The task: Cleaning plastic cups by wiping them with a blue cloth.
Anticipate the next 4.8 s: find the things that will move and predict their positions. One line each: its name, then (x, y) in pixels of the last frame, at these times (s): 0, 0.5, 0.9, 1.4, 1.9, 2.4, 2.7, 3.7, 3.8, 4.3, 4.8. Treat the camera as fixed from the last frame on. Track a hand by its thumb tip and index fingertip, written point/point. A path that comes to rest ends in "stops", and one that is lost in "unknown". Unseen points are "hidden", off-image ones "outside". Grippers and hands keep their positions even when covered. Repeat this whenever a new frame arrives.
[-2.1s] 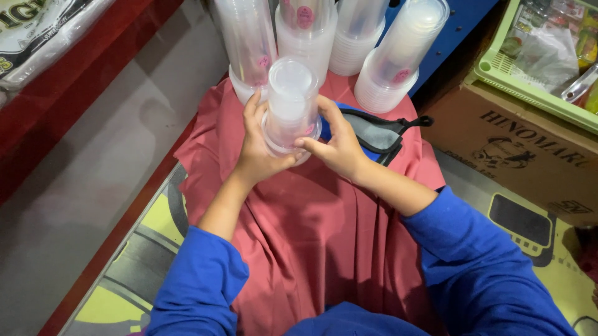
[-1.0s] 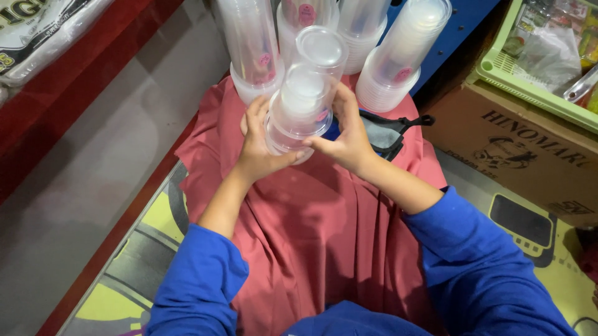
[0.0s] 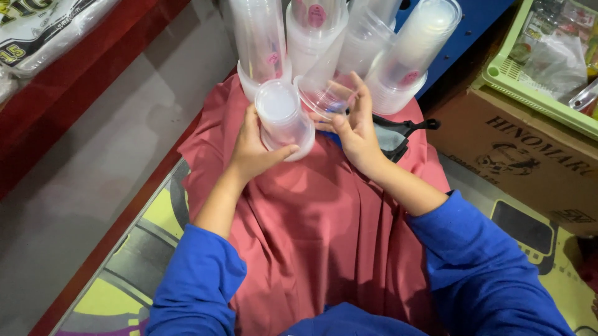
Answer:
short stack of clear plastic cups: (283, 120) (283, 120) (277, 121) (268, 119) (253, 110) stops
single clear plastic cup: (344, 67) (345, 66) (339, 68) (330, 74) (337, 68) (337, 68) (316, 90) (331, 128) (329, 126) (323, 129) (323, 132)
blue and gray cloth: (381, 140) (381, 140) (381, 140) (381, 140) (381, 140) (381, 140) (381, 140) (370, 143) (367, 144) (357, 119) (356, 125)
left hand: (294, 152)/(266, 104) (289, 148)/(264, 95) (287, 151)/(256, 99) (280, 151)/(246, 102) (266, 140)/(233, 99) (258, 138)/(205, 106) (334, 152)/(289, 99) (328, 162)/(307, 105) (325, 162)/(307, 106) (326, 159)/(303, 101) (331, 163)/(306, 102)
right hand: (336, 116)/(354, 75) (338, 113)/(348, 79) (333, 115)/(341, 83) (328, 119)/(330, 91) (333, 115)/(342, 81) (335, 117)/(347, 77) (319, 147)/(341, 80) (338, 146)/(340, 113) (341, 141)/(346, 108) (359, 113)/(375, 76) (348, 116)/(363, 72)

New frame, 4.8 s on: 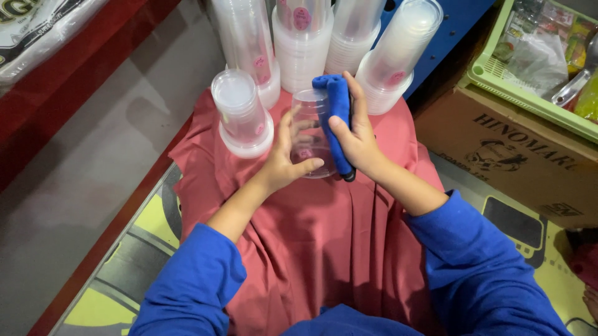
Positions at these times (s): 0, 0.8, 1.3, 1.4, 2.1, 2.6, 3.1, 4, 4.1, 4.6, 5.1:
single clear plastic cup: (313, 133) (322, 142) (318, 151) (318, 152) (315, 157) stops
blue and gray cloth: (338, 123) (343, 121) (330, 133) (332, 133) (322, 136) (326, 141) (324, 140) (325, 133) (326, 135) (327, 146) (325, 143)
left hand: (322, 164)/(295, 104) (325, 165)/(315, 116) (326, 171)/(327, 139) (329, 177)/(326, 132) (330, 176)/(314, 134) (336, 171)/(318, 143) (329, 176)/(325, 143) (341, 174)/(321, 133) (338, 179)/(323, 135) (336, 177)/(324, 132) (333, 175)/(325, 137)
right hand: (337, 116)/(350, 73) (353, 120)/(359, 79) (317, 142)/(317, 96) (319, 137)/(321, 92) (307, 154)/(296, 125) (313, 157)/(304, 135) (312, 153)/(305, 131) (313, 147)/(310, 114) (312, 149)/(308, 119) (314, 167)/(307, 142) (310, 158)/(304, 136)

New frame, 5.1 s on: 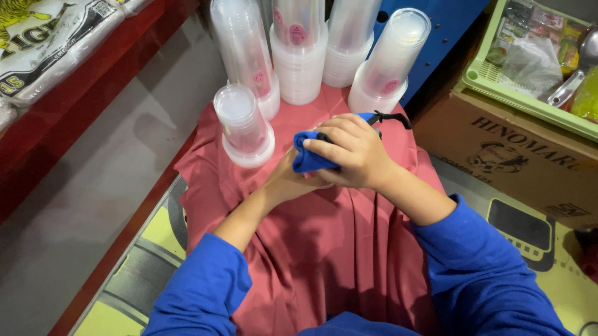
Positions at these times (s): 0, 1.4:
blue and gray cloth: (324, 149) (335, 131)
left hand: (334, 181)/(325, 144) (315, 161)/(299, 125)
right hand: (310, 165)/(303, 143) (336, 118)/(348, 83)

